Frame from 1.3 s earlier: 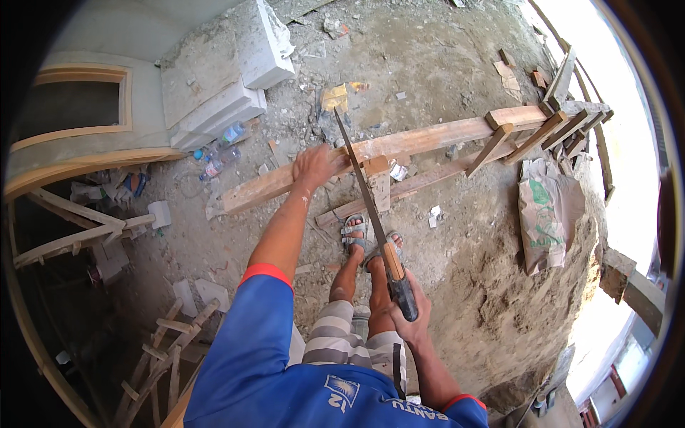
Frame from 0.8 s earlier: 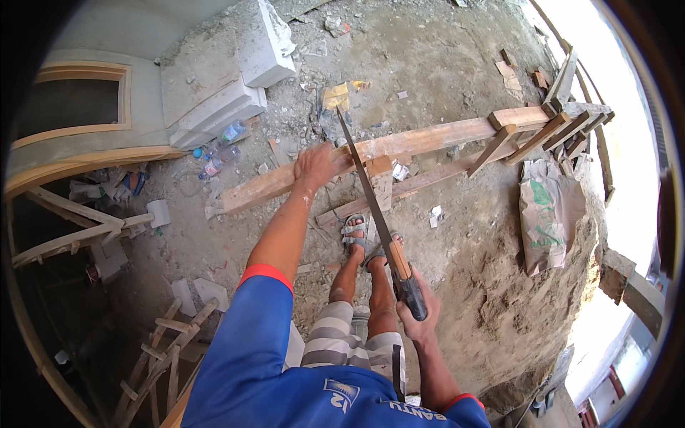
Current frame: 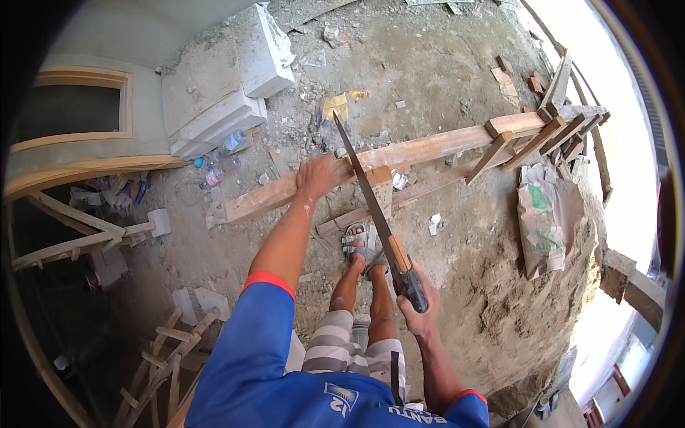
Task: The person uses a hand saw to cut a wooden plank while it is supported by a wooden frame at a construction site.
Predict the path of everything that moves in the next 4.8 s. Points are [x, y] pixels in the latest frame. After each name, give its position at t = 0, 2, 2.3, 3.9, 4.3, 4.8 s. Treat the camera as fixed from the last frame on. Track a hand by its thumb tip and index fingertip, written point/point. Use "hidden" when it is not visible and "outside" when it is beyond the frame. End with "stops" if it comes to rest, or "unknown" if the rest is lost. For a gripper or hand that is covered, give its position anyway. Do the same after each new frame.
hand saw with black and wood handle: [382, 227] [366, 178] [447, 235] [501, 261] [485, 289] [495, 285]
left hand: [352, 165]/[331, 161] [349, 184]/[336, 161] [354, 187]/[342, 159] [353, 347]/[346, 345] [328, 326]/[330, 323] [334, 362]/[336, 358]
right hand: [403, 296]/[413, 260] [385, 240]/[393, 208] [451, 329]/[474, 297] [503, 264]/[505, 258] [503, 288]/[502, 286] [501, 308]/[498, 308]

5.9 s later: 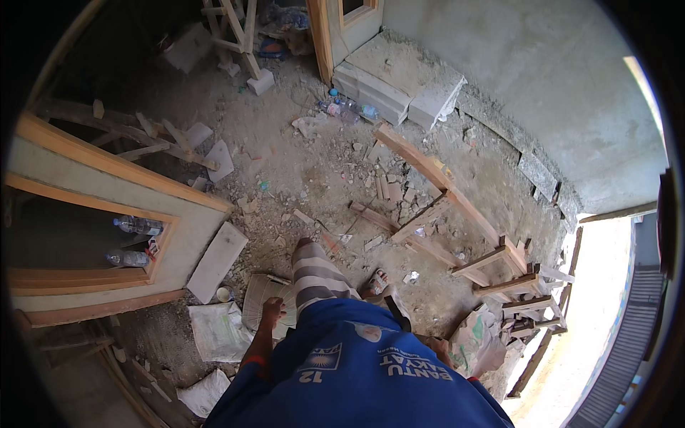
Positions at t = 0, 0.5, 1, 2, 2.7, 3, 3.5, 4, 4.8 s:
hand saw with black and wood handle: [430, 345] [412, 300] [395, 329] [400, 270] [340, 253] [347, 234] [355, 234] [344, 274] [455, 267]
left hand: [282, 298]/[282, 298] [253, 258]/[256, 260] [253, 292]/[256, 293] [248, 322]/[251, 321] [185, 241]/[189, 241] [206, 270]/[211, 272] [219, 290]/[223, 292] [219, 240]/[222, 243] [332, 202]/[331, 201]
right hand: [429, 339]/[427, 343] [422, 309]/[422, 308] [407, 329]/[407, 331] [404, 263]/[406, 268] [352, 254]/[353, 257] [355, 233]/[356, 236] [357, 230]/[358, 232] [346, 273]/[353, 280] [436, 299]/[437, 304]

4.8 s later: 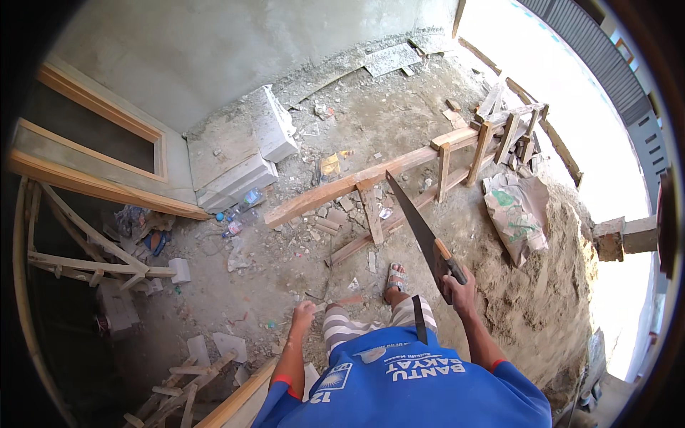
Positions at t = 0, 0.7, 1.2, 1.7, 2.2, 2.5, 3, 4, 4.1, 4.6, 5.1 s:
hand saw with black and wood handle: [428, 242] [374, 199] [372, 203] [374, 208] [379, 215] [362, 186] [359, 179] [378, 213] stops
left hand: [313, 305]/[312, 303] [342, 190]/[334, 187] [348, 185]/[337, 192] [350, 186]/[338, 192] [343, 184]/[338, 192] [346, 185]/[340, 193] [344, 186]/[339, 190] [345, 202]/[336, 191] stops
right hand: [446, 277]/[451, 278] [389, 236]/[397, 237] [391, 239]/[400, 240] [393, 248]/[401, 249] [400, 251]/[404, 251] [379, 218]/[380, 216] [376, 207]/[378, 207] [402, 252]/[404, 230] [398, 243]/[401, 223] [397, 242]/[397, 224] [399, 248]/[399, 229]

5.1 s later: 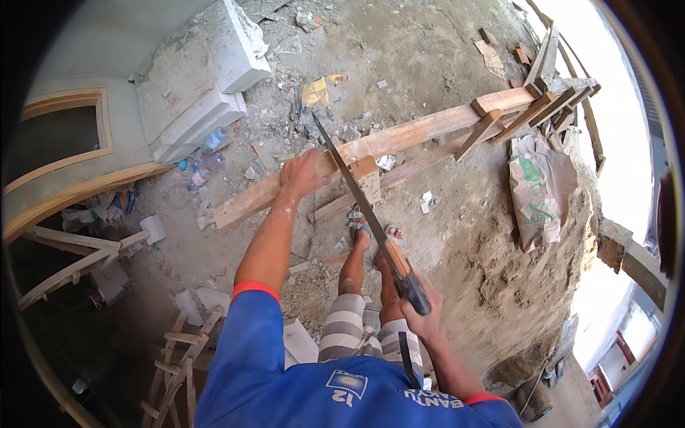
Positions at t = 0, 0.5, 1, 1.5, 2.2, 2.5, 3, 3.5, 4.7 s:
hand saw with black and wood handle: [375, 223] [370, 202] [368, 201] [371, 208] [371, 208] [370, 216] [371, 213] [368, 211] [373, 208]
left hand: [328, 181]/[315, 160] [330, 181]/[316, 158] [331, 161]/[313, 150] [333, 164]/[310, 158] [336, 160]/[312, 160] [334, 163]/[310, 162] [336, 163]/[311, 160] [332, 163]/[310, 161] [322, 158]/[310, 161]
right hand: [402, 296]/[407, 264] [399, 277]/[406, 244] [393, 275]/[403, 241] [400, 284]/[409, 251] [400, 278]/[409, 247] [398, 286]/[408, 254] [398, 285]/[409, 254] [397, 279]/[405, 247] [399, 286]/[414, 254]

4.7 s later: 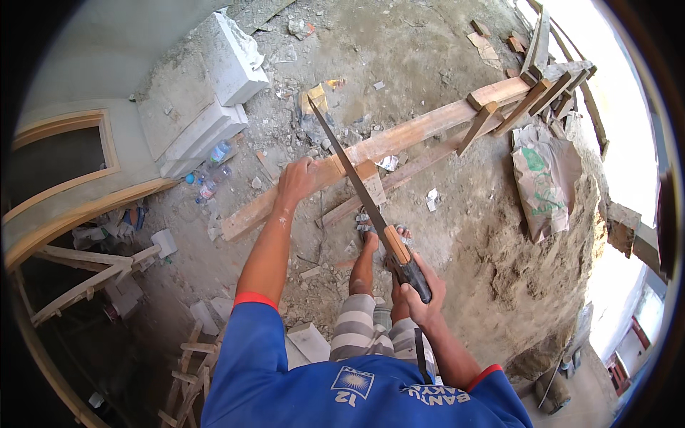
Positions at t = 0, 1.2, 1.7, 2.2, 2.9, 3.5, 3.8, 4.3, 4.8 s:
hand saw with black and wood handle: [372, 211] [354, 221] [355, 210] [348, 200] [350, 216] [335, 194] [346, 214] [342, 202] [348, 213]
left hand: [321, 164]/[310, 168] [328, 170]/[305, 173] [325, 165]/[304, 170] [327, 167]/[308, 171] [321, 169]/[303, 174] [320, 168]/[303, 171] [321, 189]/[304, 168] stops
right hand: [402, 286]/[415, 253] [386, 287]/[396, 255] [387, 274]/[395, 242] [381, 262]/[387, 232] [382, 282]/[390, 251] [360, 252]/[368, 221] [376, 273]/[383, 241] [373, 263]/[380, 232] [377, 271]/[385, 240]

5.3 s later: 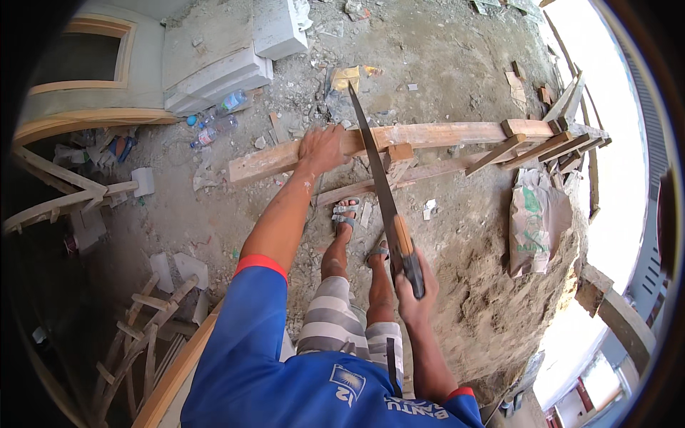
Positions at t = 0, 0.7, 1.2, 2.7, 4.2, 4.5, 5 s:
hand saw with black and wood handle: [386, 202] [384, 171] [387, 161] [390, 144] [390, 146] [399, 237] [396, 232]
left hand: [348, 159]/[336, 131] [354, 160]/[344, 135] [357, 160]/[347, 134] [360, 154]/[350, 127] [361, 158]/[350, 132] [347, 159]/[338, 132] [347, 161]/[338, 135]
right hand: [401, 274]/[415, 244] [399, 250]/[411, 221] [400, 229]/[411, 205] [400, 204]/[414, 178] [405, 206]/[416, 181] [414, 312]/[425, 285] [406, 310]/[420, 280]

